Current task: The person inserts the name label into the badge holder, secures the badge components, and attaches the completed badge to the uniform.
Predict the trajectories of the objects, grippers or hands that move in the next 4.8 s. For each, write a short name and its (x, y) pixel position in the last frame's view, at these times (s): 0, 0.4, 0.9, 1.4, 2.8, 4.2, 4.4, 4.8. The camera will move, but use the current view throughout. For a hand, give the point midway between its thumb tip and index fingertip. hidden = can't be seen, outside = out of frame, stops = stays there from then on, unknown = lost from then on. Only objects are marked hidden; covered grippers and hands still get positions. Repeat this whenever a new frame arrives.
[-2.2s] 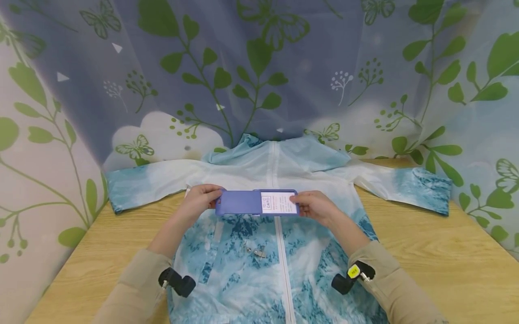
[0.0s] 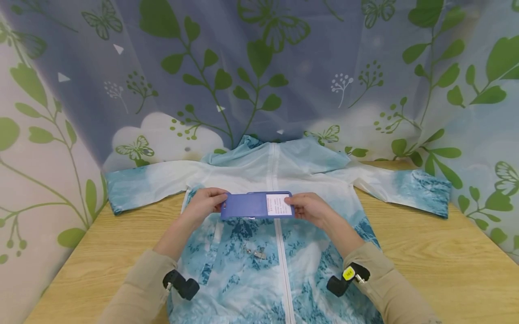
left hand: (230, 194) (230, 194) (234, 194) (236, 195) (243, 192) stops

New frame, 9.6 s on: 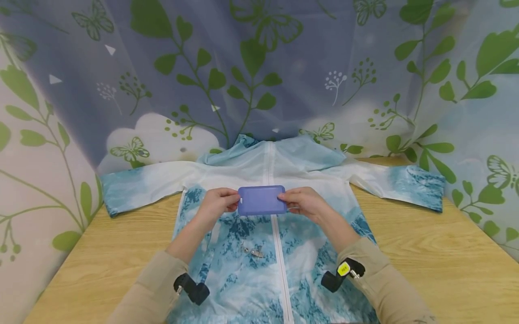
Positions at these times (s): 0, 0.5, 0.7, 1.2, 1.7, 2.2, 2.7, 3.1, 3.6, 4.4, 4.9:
purple badge holder: (262, 200) (262, 202) (262, 203) (262, 202) (263, 201) (264, 201) (269, 200) (275, 197) stops
metal badge clip: (253, 252) (253, 252) (253, 252) (253, 252) (253, 252) (253, 252) (253, 252) (253, 252) (253, 252) (253, 252) (249, 240)
left hand: (242, 194) (243, 197) (243, 197) (243, 197) (243, 196) (243, 196) (241, 197) (246, 212) (251, 229) (251, 247) (251, 234)
right hand: (278, 195) (278, 198) (278, 198) (278, 198) (279, 196) (279, 197) (284, 195) (289, 192) stops

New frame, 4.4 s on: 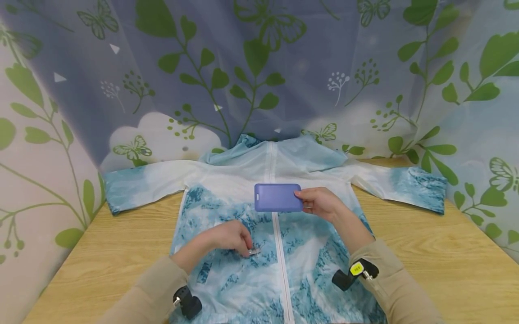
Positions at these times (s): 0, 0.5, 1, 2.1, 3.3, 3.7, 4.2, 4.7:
purple badge holder: (278, 197) (279, 197) (278, 197) (277, 195) (275, 196) (272, 198) (267, 199) (265, 200)
metal badge clip: (254, 251) (250, 240) (247, 226) (242, 210) (230, 198) (233, 199) (235, 194) (233, 193)
left hand: (252, 246) (253, 233) (251, 222) (244, 209) (236, 198) (237, 196) (236, 189) (234, 187)
right hand: (293, 193) (294, 193) (293, 192) (291, 191) (291, 192) (286, 193) (282, 195) (279, 196)

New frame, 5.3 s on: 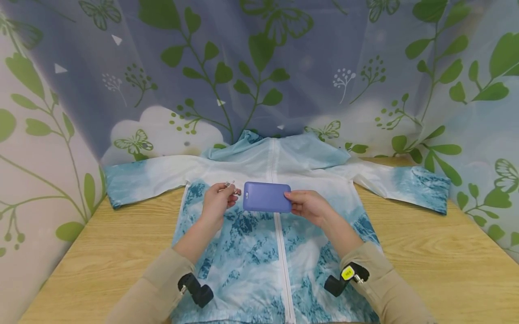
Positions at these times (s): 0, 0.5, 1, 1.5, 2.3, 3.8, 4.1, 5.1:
purple badge holder: (268, 197) (267, 196) (267, 197) (270, 197) (271, 199) (249, 209) (266, 215) (271, 231)
metal badge clip: (235, 189) (236, 188) (237, 189) (241, 193) (245, 200) (253, 195) (257, 198) (261, 205)
left hand: (236, 184) (235, 184) (236, 184) (241, 188) (246, 195) (254, 191) (256, 193) (263, 192)
right hand: (282, 194) (282, 194) (282, 194) (285, 193) (286, 195) (285, 196) (276, 194) (264, 206)

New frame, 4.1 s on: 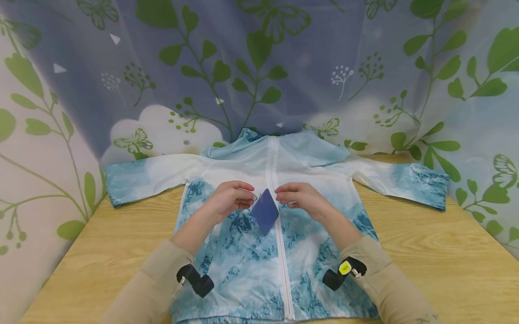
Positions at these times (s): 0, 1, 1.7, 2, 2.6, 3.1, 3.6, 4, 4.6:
purple badge holder: (265, 212) (270, 229) (269, 215) (270, 215) (270, 212) (268, 210) stops
metal badge clip: (256, 196) (260, 203) (262, 182) (264, 182) (265, 180) (265, 178) stops
left hand: (255, 191) (262, 190) (259, 188) (264, 188) stops
right hand: (276, 191) (263, 204) (269, 191) (269, 189) stops

